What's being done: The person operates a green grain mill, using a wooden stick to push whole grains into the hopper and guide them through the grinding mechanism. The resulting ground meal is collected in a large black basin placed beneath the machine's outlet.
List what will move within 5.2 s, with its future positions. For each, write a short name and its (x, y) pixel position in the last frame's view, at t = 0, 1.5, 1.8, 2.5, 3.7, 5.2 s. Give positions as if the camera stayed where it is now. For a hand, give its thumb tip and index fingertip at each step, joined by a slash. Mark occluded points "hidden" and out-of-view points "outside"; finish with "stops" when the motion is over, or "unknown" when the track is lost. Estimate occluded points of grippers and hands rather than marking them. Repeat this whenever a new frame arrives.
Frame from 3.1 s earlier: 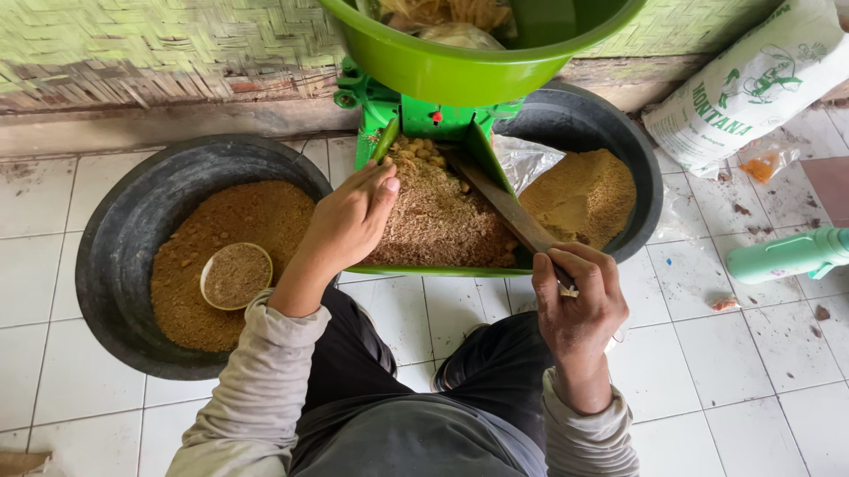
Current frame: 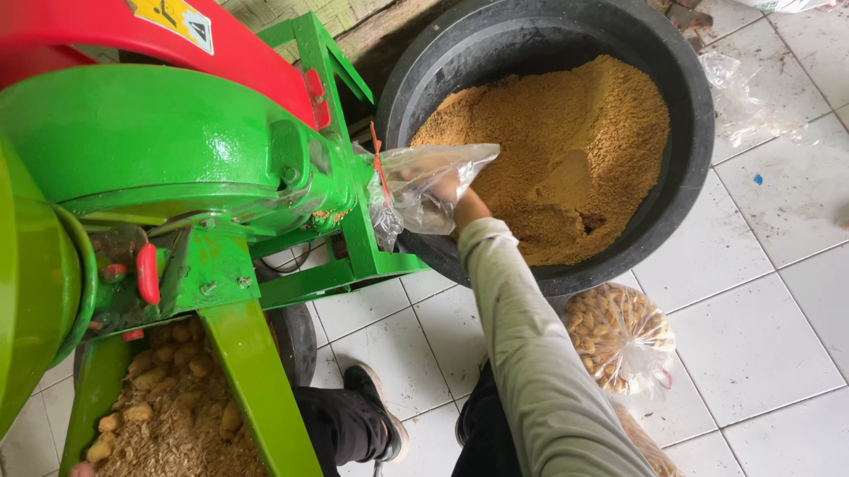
flat wooden stick: (409, 176) (496, 183) (403, 179) (511, 190) (560, 299) outside
right hand: (407, 169)/(407, 163) (553, 172)/(545, 180) (424, 173)/(419, 180) (578, 190)/(574, 198) (603, 336)/(607, 322) outside

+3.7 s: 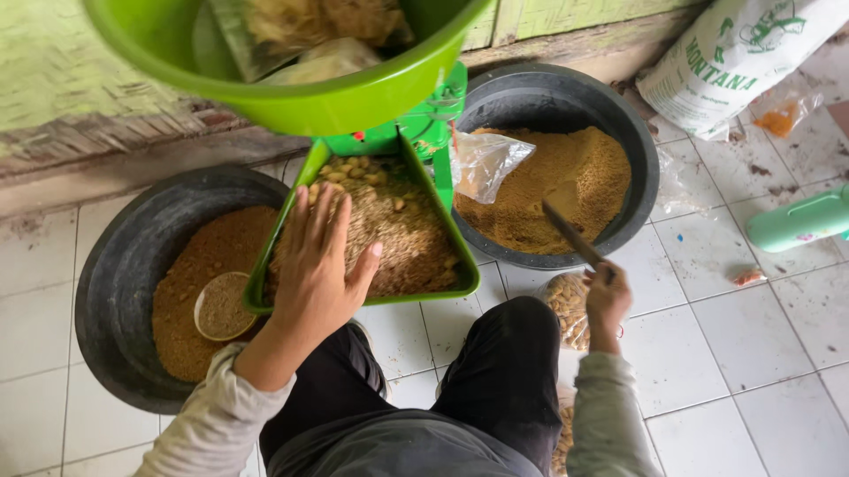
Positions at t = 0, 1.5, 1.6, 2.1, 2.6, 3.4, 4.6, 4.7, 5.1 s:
flat wooden stick: (574, 238) (483, 255) (464, 252) (401, 208) (397, 217) (399, 224) (417, 247) (416, 248) (424, 255)
left hand: (377, 249)/(340, 195) (387, 176)/(364, 193) (381, 179)/(358, 192) (370, 178)/(360, 190) (371, 176)/(361, 190) (370, 173)/(362, 185) (363, 183)/(362, 184) stops
right hand: (601, 263)/(603, 258) (576, 349)/(594, 324) (547, 344)/(558, 314) (454, 261)/(420, 235) (422, 297)/(424, 261) (428, 287)/(432, 266) (460, 312)/(465, 294) (463, 313)/(469, 297) (476, 322)/(484, 310)

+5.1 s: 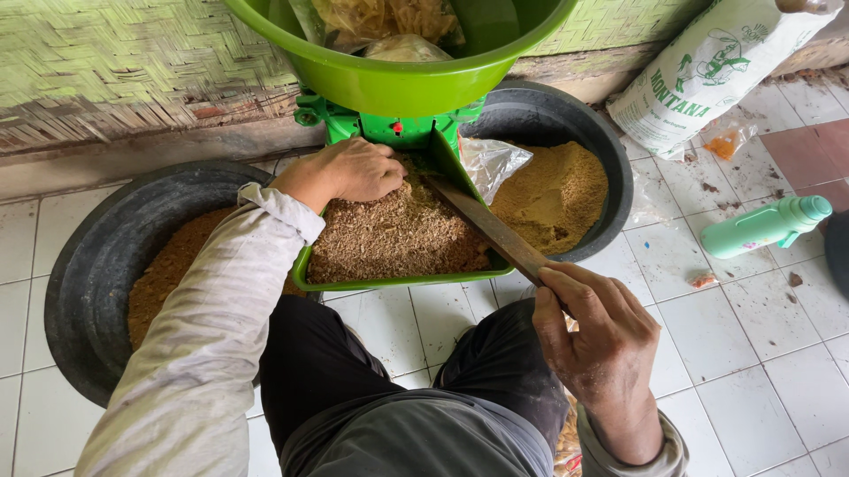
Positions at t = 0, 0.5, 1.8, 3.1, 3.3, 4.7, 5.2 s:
flat wooden stick: (492, 229) (488, 224) (497, 223) (473, 207) (464, 200) (441, 195) (492, 210)
right hand: (540, 285)/(549, 273) (526, 277)/(533, 264) (554, 269)/(564, 263) (509, 257)/(513, 244) (492, 253)/(495, 237) (459, 254)/(461, 228) (553, 265)/(565, 257)

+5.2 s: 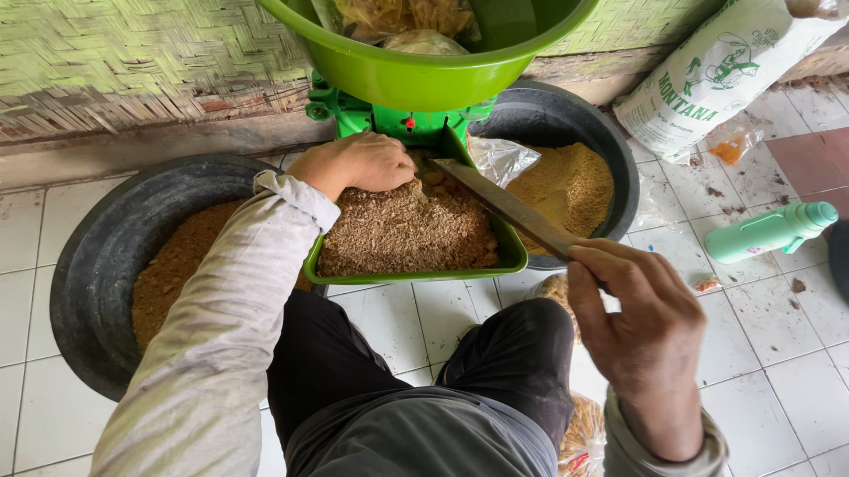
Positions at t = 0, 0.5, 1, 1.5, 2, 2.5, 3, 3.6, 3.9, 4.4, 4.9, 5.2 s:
flat wooden stick: (507, 207) (503, 221) (475, 203) (488, 217) (473, 203) (476, 206) (469, 205) (488, 217) (482, 210) (457, 197) (500, 220) (542, 226)
right hand: (567, 262)/(579, 255) (556, 267)/(563, 260) (513, 265)/(519, 251) (522, 269)/(530, 254) (496, 258)/(504, 240) (507, 267)/(512, 248) (493, 263)/(500, 242) (523, 273)/(532, 254) (521, 270)/(527, 252) (479, 257)/(485, 232) (548, 283)/(553, 270) (612, 270)/(623, 259)

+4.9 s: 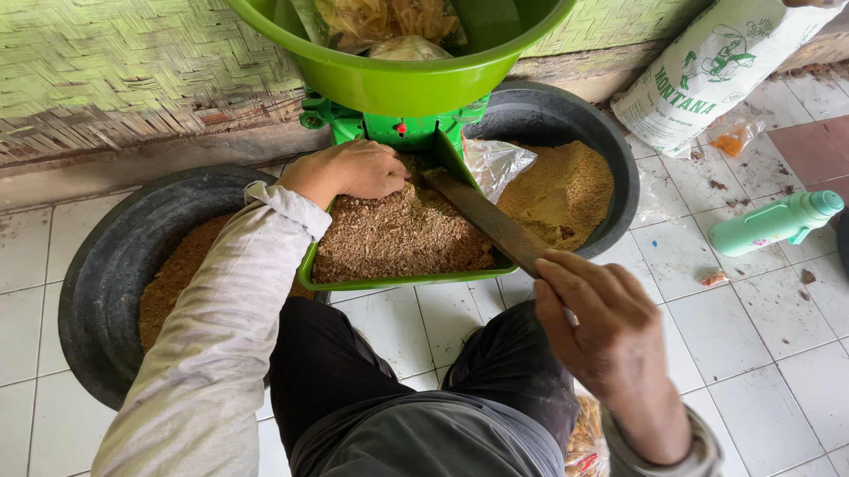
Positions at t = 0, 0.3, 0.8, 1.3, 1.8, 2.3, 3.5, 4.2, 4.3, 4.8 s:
flat wooden stick: (490, 220) (528, 224) (483, 213) (461, 207) (458, 209) (452, 199) (456, 205) (456, 204) (453, 200) (449, 193)
left hand: (399, 182)/(401, 183) (398, 181)/(395, 184) (400, 183)/(395, 185) (402, 184)/(401, 184) (401, 184)/(404, 182) (401, 183)/(403, 179) (398, 172)/(383, 177) (401, 173)/(393, 177) stops
right hand: (540, 281)/(544, 268) (600, 266)/(609, 254) (522, 270)/(528, 257) (487, 268)/(490, 246) (479, 267)/(482, 239) (471, 247)/(479, 226) (479, 256)/(490, 237) (481, 258)/(494, 237) (476, 250)/(488, 230) (465, 240)/(476, 219)

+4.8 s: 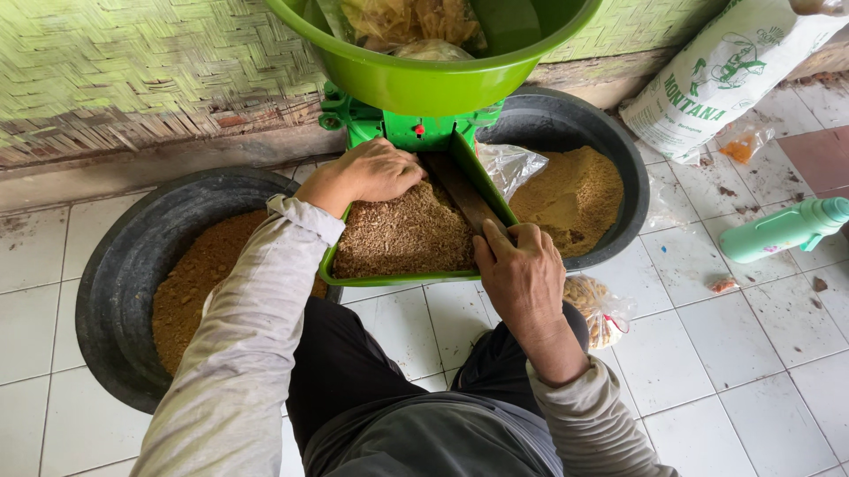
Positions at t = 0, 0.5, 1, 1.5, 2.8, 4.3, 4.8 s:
flat wooden stick: (464, 193) (497, 217) (545, 227) (524, 234) (488, 212) (487, 215) (471, 199)
right hand: (480, 240)/(490, 219) (532, 268)/(545, 249) (629, 279)/(639, 265) (574, 282)/(584, 267) (511, 270)/(519, 248) (504, 266)/(514, 245) (482, 244)/(491, 224)

